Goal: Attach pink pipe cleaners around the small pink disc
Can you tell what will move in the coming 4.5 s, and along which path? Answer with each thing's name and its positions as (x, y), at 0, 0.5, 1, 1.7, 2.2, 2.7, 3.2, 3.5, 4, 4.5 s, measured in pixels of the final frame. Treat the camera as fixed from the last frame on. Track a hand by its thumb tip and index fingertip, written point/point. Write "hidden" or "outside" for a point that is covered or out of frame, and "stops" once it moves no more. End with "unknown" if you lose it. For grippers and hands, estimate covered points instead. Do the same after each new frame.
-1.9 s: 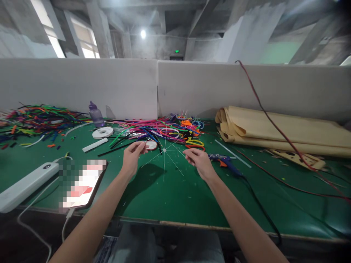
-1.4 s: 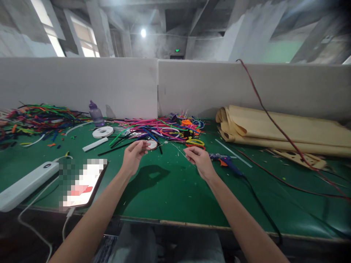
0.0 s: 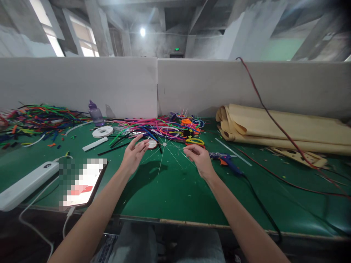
white wire spoke frame with small center disc: (165, 145) (163, 149) (159, 148) (155, 143) (156, 140) (168, 157) (169, 158) (168, 158) (163, 159) (163, 159)
left hand: (145, 144)/(143, 136) (160, 158)/(160, 147) (156, 153)/(158, 152) (150, 148)/(149, 148) (146, 142)/(149, 144) (164, 159)/(164, 161) (166, 161)/(166, 165) (165, 160)/(167, 158) (164, 158)/(164, 160) (165, 159)/(165, 162)
right hand: (184, 149)/(184, 150) (184, 150)/(184, 152) (182, 151)/(181, 153) (178, 155)/(178, 153) (179, 154)/(178, 151) (174, 159)/(171, 155) (174, 159)/(170, 160) (175, 157)/(170, 160) (171, 162)/(167, 163) (171, 162)/(167, 164)

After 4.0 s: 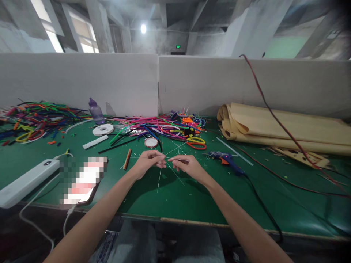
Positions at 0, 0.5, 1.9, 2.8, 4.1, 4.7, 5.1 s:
white wire spoke frame with small center disc: (163, 157) (164, 158) (166, 147) (165, 149) (169, 159) stops
large bunch of pink pipe cleaners: (151, 121) (151, 121) (151, 121) (151, 121) (151, 121) (145, 118) (148, 108)
left hand: (165, 157)/(165, 158) (166, 158)/(166, 160) (162, 153)/(165, 156) (144, 140)/(157, 144) (171, 165)/(172, 154) stops
right hand: (173, 161)/(168, 162) (172, 161)/(168, 163) (176, 157)/(171, 156) (180, 154)/(175, 152) (167, 126)/(166, 125) (147, 119)/(146, 120) (145, 108)/(144, 107)

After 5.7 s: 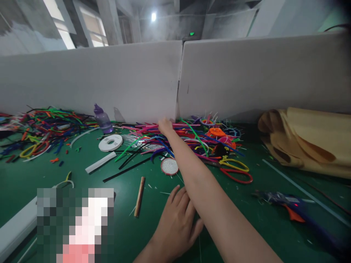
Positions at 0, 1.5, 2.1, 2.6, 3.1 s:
large bunch of pink pipe cleaners: (163, 127) hidden (173, 130) (176, 121) hidden

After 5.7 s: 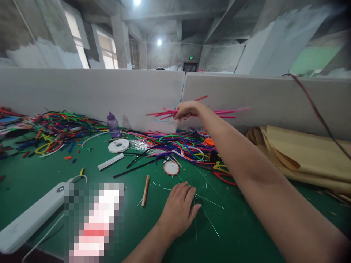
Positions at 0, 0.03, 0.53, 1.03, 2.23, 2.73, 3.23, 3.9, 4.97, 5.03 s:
large bunch of pink pipe cleaners: (189, 113) (189, 115) (183, 146) (181, 163) hidden (172, 157) (178, 138) (168, 146) (173, 123) (176, 118)
light blue pipe cleaner: (174, 108) (174, 107) (171, 158) (159, 160) (155, 166) (163, 169) hidden hidden hidden hidden
right hand: (173, 120)/(176, 118) (173, 120)/(176, 118) (174, 151)/(175, 154) (181, 168)/(180, 173) unknown

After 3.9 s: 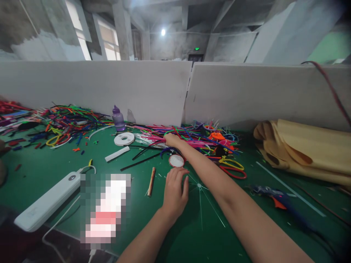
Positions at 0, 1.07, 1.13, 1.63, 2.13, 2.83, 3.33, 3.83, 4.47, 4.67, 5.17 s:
large bunch of pink pipe cleaners: (173, 140) (179, 115) (182, 111) (194, 79) (179, 138) (182, 141) (186, 104) (175, 116) (173, 120) (172, 115) hidden
left hand: (187, 178)/(191, 173) (187, 177)/(190, 172) (186, 178)/(190, 172) (187, 178)/(190, 173) (189, 179)/(192, 174) (189, 180)/(192, 175) (190, 180)/(192, 175) (190, 182)/(194, 174) stops
right hand: (166, 142)/(164, 140) (175, 116)/(173, 116) (177, 111)/(174, 112) (182, 77)/(178, 80) (170, 140)/(170, 136) (173, 141)/(171, 140) (179, 103)/(177, 103) (170, 119)/(169, 117) (170, 125)/(169, 125) (169, 121)/(169, 120) unknown

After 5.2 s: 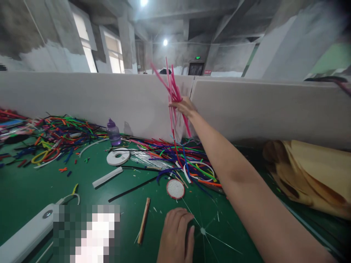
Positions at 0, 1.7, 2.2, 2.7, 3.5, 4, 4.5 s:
small bunch of pink pipe cleaners: hidden (159, 143) (156, 143) (162, 146) (167, 129) (205, 149) (198, 186)
left hand: (190, 229)/(196, 218) (205, 247)/(197, 251) (201, 247)/(200, 249) (202, 246)/(200, 250) (203, 245)/(199, 249) (202, 244)/(198, 247) (203, 244)/(199, 250)

